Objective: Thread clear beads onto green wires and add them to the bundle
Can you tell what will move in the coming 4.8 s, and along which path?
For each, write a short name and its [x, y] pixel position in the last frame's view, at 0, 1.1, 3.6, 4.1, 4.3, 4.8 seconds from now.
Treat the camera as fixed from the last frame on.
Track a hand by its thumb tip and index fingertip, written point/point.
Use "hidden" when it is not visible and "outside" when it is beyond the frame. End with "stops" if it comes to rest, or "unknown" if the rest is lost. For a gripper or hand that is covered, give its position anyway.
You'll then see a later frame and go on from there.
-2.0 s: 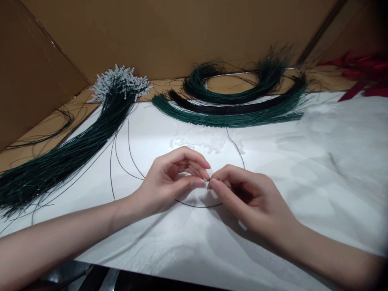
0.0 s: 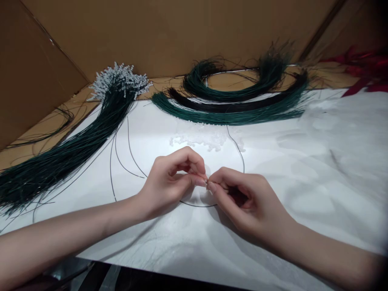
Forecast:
thin green wire: [199, 206] [198, 206] [180, 216] stops
translucent plastic bag with yellow print: [352, 147] [352, 147] outside outside outside outside
left hand: [201, 178]/[202, 177] [209, 180]/[203, 167] unknown

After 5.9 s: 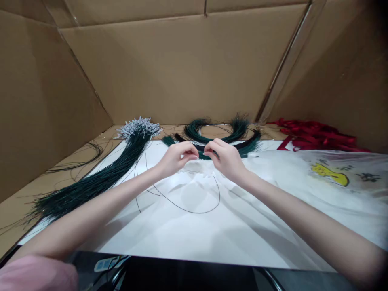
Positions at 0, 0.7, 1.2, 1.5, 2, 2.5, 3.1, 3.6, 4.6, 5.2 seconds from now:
thin green wire: [189, 211] [189, 211] [189, 211] [189, 211] [195, 210] [194, 207] [192, 205] [193, 209] [195, 218] [196, 220]
thin green wire: [200, 154] [178, 172] [189, 217] [195, 241] [193, 244] [188, 248] [186, 246] stops
small clear bead: hidden hidden hidden hidden hidden [213, 191] [203, 181] [203, 185] [202, 189] [203, 191]
left hand: [197, 155]/[197, 158] [120, 195]/[119, 204] [168, 220]/[165, 223] [205, 197]/[202, 200] [217, 194]/[216, 195] [214, 189]/[213, 192] [204, 181]/[203, 184] [204, 185]/[202, 189] [204, 190]/[202, 182] [205, 193]/[203, 184]
right hand: [207, 151]/[207, 156] [223, 146]/[223, 149] [229, 159]/[229, 168] [221, 177]/[222, 180] [213, 179]/[215, 183] [220, 171]/[222, 181] [203, 183]/[207, 182] [201, 187]/[205, 189] [204, 192]/[206, 195] [204, 198]/[208, 197]

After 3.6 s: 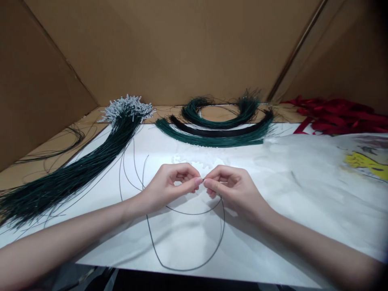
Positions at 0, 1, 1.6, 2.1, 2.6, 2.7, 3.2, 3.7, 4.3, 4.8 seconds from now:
thin green wire: [188, 213] [190, 225] [192, 226] [192, 228] [193, 229] [192, 229] [192, 229] [192, 228] [193, 223] [193, 226]
small clear bead: [202, 180] [201, 186] [202, 189] [203, 192] [203, 193] [203, 193] [203, 193] [203, 192] [202, 190] [202, 187]
left hand: [204, 181]/[201, 185] [204, 187]/[201, 176] [205, 191]/[203, 179] [205, 193]/[204, 183] [205, 193]/[206, 186] [205, 192]/[206, 185] [207, 193]/[206, 184] [205, 192]/[205, 185] [204, 190]/[207, 183] [201, 190]/[204, 183]
right hand: [200, 184]/[205, 186] [204, 190]/[206, 193] [204, 197]/[208, 196] [207, 195]/[209, 200] [208, 195]/[208, 200] [208, 195]/[208, 199] [208, 194]/[208, 199] [207, 191]/[205, 195] [206, 193]/[207, 191] [207, 196]/[207, 195]

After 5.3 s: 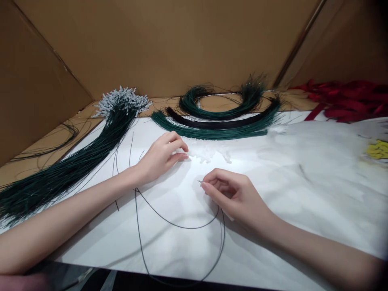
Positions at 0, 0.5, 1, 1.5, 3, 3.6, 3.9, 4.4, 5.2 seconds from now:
small clear bead: hidden [189, 155] [198, 181] [197, 184] stops
left hand: [186, 153]/[187, 152] [187, 150]/[186, 153] [197, 183]/[197, 170] [198, 187]/[197, 174] [198, 183]/[198, 174] [197, 184]/[200, 177] stops

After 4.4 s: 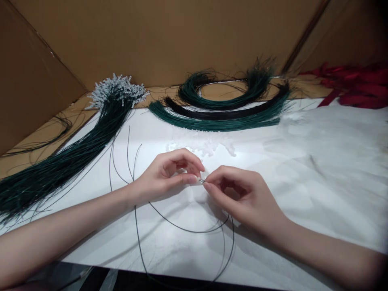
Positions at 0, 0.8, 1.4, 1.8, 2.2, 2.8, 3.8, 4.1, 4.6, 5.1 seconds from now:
left hand: [199, 180]/[203, 173] [199, 182]/[203, 170] [199, 182]/[203, 171] [199, 182]/[205, 175] [199, 184]/[205, 176] [197, 181]/[204, 172] [197, 182]/[200, 169] [197, 180]/[199, 167] [189, 155]/[193, 157] [190, 161]/[192, 163]
right hand: [209, 186]/[207, 195] [208, 187]/[207, 195] [208, 187]/[206, 194] [209, 187]/[207, 196] [207, 184]/[206, 191] [203, 183]/[206, 180] [203, 186]/[207, 194] [203, 183]/[208, 193] [204, 183]/[206, 191] [205, 179]/[207, 187]

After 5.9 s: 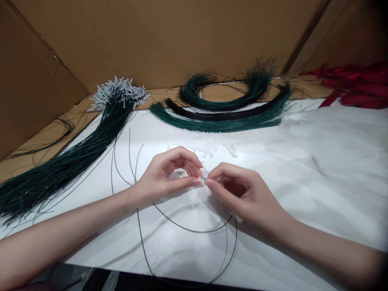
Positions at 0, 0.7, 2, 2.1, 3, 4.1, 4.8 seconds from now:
small clear bead: [202, 181] [202, 185] [201, 189] [201, 188] [202, 179] hidden hidden
small clear bead: hidden hidden hidden hidden hidden [203, 164] [199, 171]
left hand: [200, 187]/[200, 169] [199, 187]/[201, 170] [202, 192]/[204, 174] [202, 190]/[204, 172] [202, 184]/[200, 170] [199, 163]/[203, 164] [196, 169]/[198, 168]
right hand: [207, 182]/[209, 191] [205, 188]/[211, 196] [205, 191]/[209, 199] [203, 188]/[205, 197] [208, 191]/[211, 191] [206, 190]/[209, 196] [206, 187]/[210, 193]

